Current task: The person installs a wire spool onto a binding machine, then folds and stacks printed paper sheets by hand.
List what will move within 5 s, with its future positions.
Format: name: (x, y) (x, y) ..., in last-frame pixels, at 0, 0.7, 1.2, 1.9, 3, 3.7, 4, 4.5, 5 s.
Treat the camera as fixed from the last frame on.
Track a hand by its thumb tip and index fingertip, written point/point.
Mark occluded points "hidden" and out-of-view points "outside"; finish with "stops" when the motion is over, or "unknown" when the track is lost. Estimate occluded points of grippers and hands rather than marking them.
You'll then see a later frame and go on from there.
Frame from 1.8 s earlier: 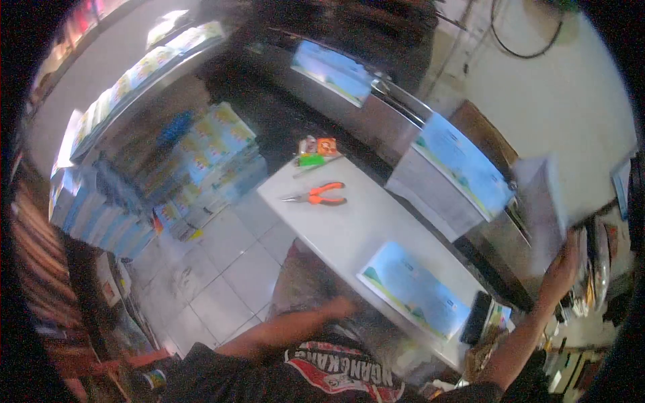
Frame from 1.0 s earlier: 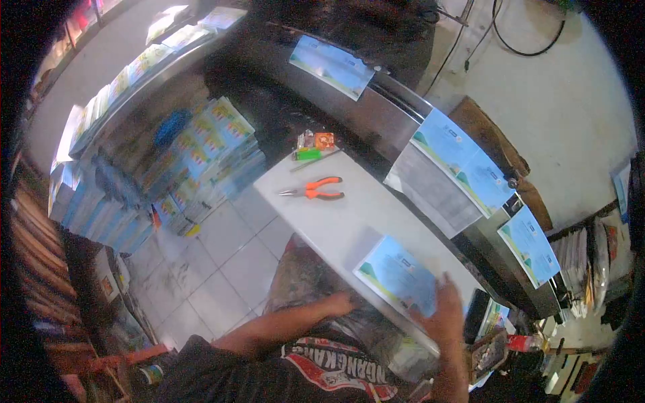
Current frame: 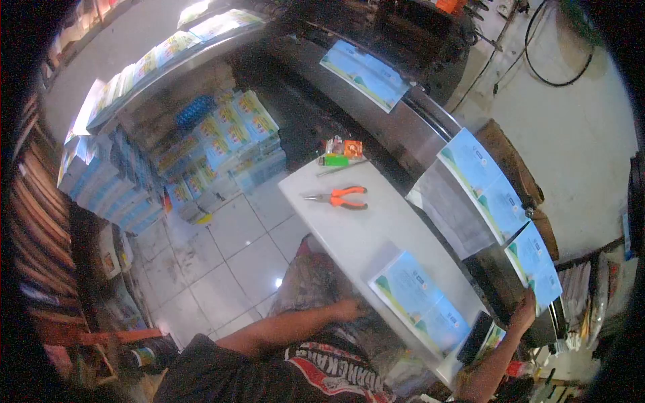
blue printed folded sheet: (534, 264) (483, 185) (483, 185) (483, 185) (483, 185) (483, 185) hidden hidden hidden
blue printed folded sheet: (418, 301) (413, 307) (542, 259) (366, 75) stops
blue printed folded sheet: hidden hidden hidden hidden (419, 301) (428, 310) (578, 235) (536, 267) (536, 267)
right hand: (523, 297)/(529, 284) (451, 329)/(451, 315) (546, 283)/(550, 266) (405, 334)/(422, 309) (507, 301)/(516, 287) (480, 316)/(481, 306) (569, 278)/(575, 261) (477, 307)/(492, 290) (443, 330)/(440, 318)

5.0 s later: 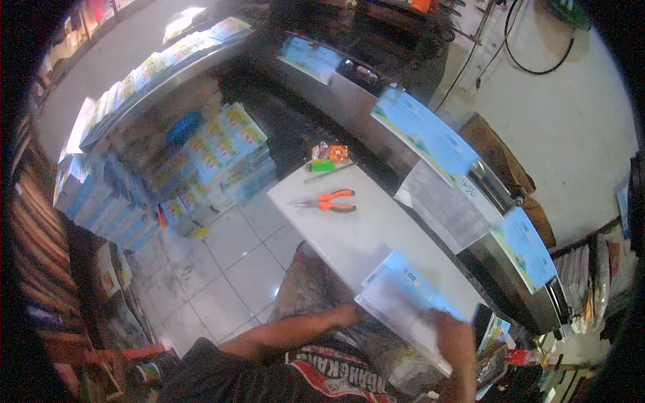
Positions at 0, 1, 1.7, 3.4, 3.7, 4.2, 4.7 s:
blue printed folded sheet: (406, 305) (532, 264) (532, 264) (319, 66) (315, 78) (296, 183) (341, 263)
blue printed folded sheet: hidden (409, 293) (419, 303) (440, 147) stops
left hand: (367, 317)/(369, 307) (366, 316)/(361, 306) (366, 315)/(365, 308) (306, 64)/(307, 69) (292, 83)/(293, 89) (293, 223)/(298, 208) (343, 296)/(349, 268)
right hand: (441, 324)/(437, 313) (421, 319)/(439, 294) (473, 302)/(471, 295) (394, 311)/(417, 286) (397, 308)/(419, 285) (390, 272)/(416, 236) (396, 319)/(415, 295)

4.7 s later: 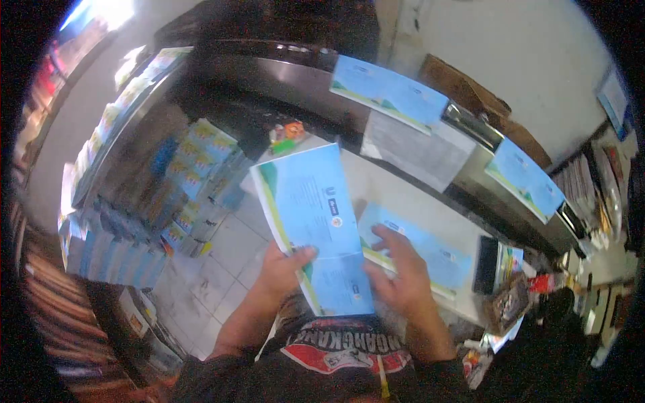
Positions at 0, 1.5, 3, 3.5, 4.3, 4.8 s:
blue printed folded sheet: (314, 227) (360, 246) (384, 196) (512, 300) (569, 212) (569, 212)
blue printed folded sheet: (423, 252) (423, 252) (423, 252) (423, 252) (423, 252) (439, 268)
left hand: (309, 251)/(312, 225) (342, 262)/(349, 246) (380, 287)/(389, 245) (383, 271)/(380, 252) (378, 230)/(364, 208) (379, 234)/(367, 211)
right hand: (366, 262)/(378, 232) (375, 267)/(384, 255) (373, 281)/(388, 254) (533, 296)/(544, 286) (540, 246)/(547, 227) (448, 317)/(448, 291)

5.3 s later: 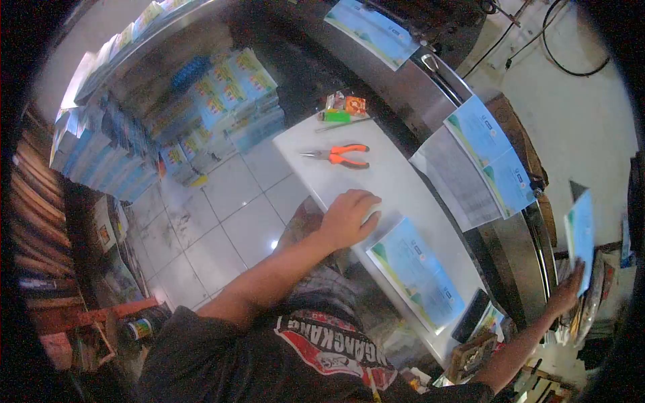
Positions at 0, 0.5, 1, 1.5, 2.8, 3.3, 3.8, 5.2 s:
blue printed folded sheet: (580, 234) (372, 32) (372, 32) (372, 32) (372, 32) (372, 32) (372, 32) hidden
blue printed folded sheet: (416, 274) (416, 274) (451, 273) (538, 247) (491, 155) stops
blue printed folded sheet: hidden hidden (397, 256) (397, 256) (568, 224) (488, 159) stops
blue printed folded sheet: hidden hidden hidden hidden (416, 271) (416, 271) (403, 285) (536, 258)
left hand: (376, 217)/(377, 201) (375, 217)/(376, 201) (374, 215)/(376, 203) (374, 217)/(376, 204) (373, 217)/(376, 205) (373, 216)/(375, 206) (372, 218)/(374, 208) (358, 50)/(357, 55)
right hand: (570, 277)/(579, 262) (456, 292)/(473, 275) (498, 288)/(499, 283) (537, 277)/(543, 262) (563, 260)/(567, 247) (447, 287)/(464, 268) (427, 308)/(430, 297) (427, 300)/(443, 284)

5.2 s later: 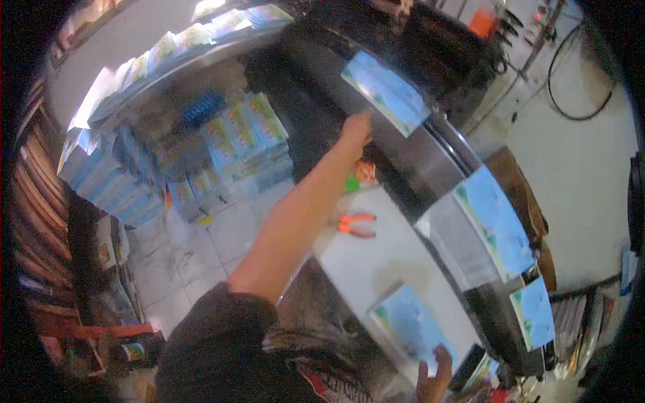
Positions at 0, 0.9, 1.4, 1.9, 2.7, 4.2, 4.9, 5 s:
blue printed folded sheet: (385, 93) (331, 123) (405, 330) (410, 364) (407, 360) (583, 334) (531, 313) (531, 313)
left hand: (372, 113)/(371, 116) (306, 107)/(313, 106) (357, 319)/(372, 286) (374, 343)/(387, 322) (381, 345)/(391, 321) (382, 279)/(384, 270) stops
right hand: (421, 362)/(438, 348) (436, 338)/(444, 326) (407, 343)/(427, 327) (412, 362)/(424, 355) (411, 353)/(419, 340) (570, 338)/(579, 331) (446, 352)/(468, 333) (409, 362)/(432, 339)

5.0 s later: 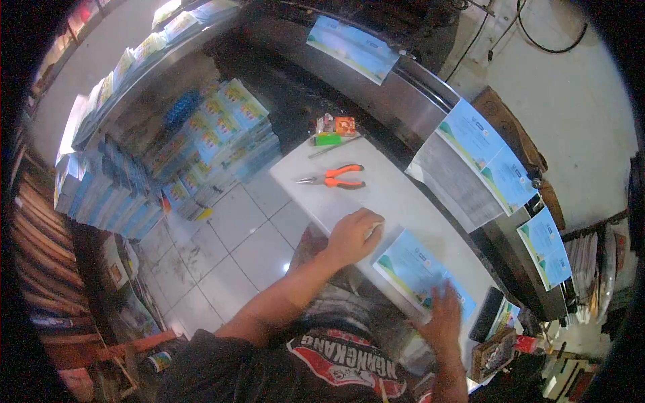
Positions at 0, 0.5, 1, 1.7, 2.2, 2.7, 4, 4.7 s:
blue printed folded sheet: (544, 247) (544, 247) (544, 247) (544, 247) (544, 247) (418, 83) (430, 256) (601, 230)
blue printed folded sheet: (421, 278) (420, 292) (552, 227) (492, 158) stops
blue printed folded sheet: hidden hidden (422, 280) (420, 283) (597, 202) (597, 277) (551, 257) (551, 257)
left hand: (380, 230)/(380, 221) (378, 230)/(379, 223) (379, 230)/(379, 223) (378, 231)/(379, 223) (378, 233)/(378, 222) (423, 85)/(423, 91) (446, 314)/(446, 298) (390, 239)/(387, 220)
right hand: (424, 315)/(444, 286) (441, 315)/(441, 300) (561, 266)/(565, 251) (416, 326)/(423, 306) (596, 256)/(605, 243) (597, 325)/(605, 319) (455, 337)/(468, 296) (593, 280)/(602, 266)

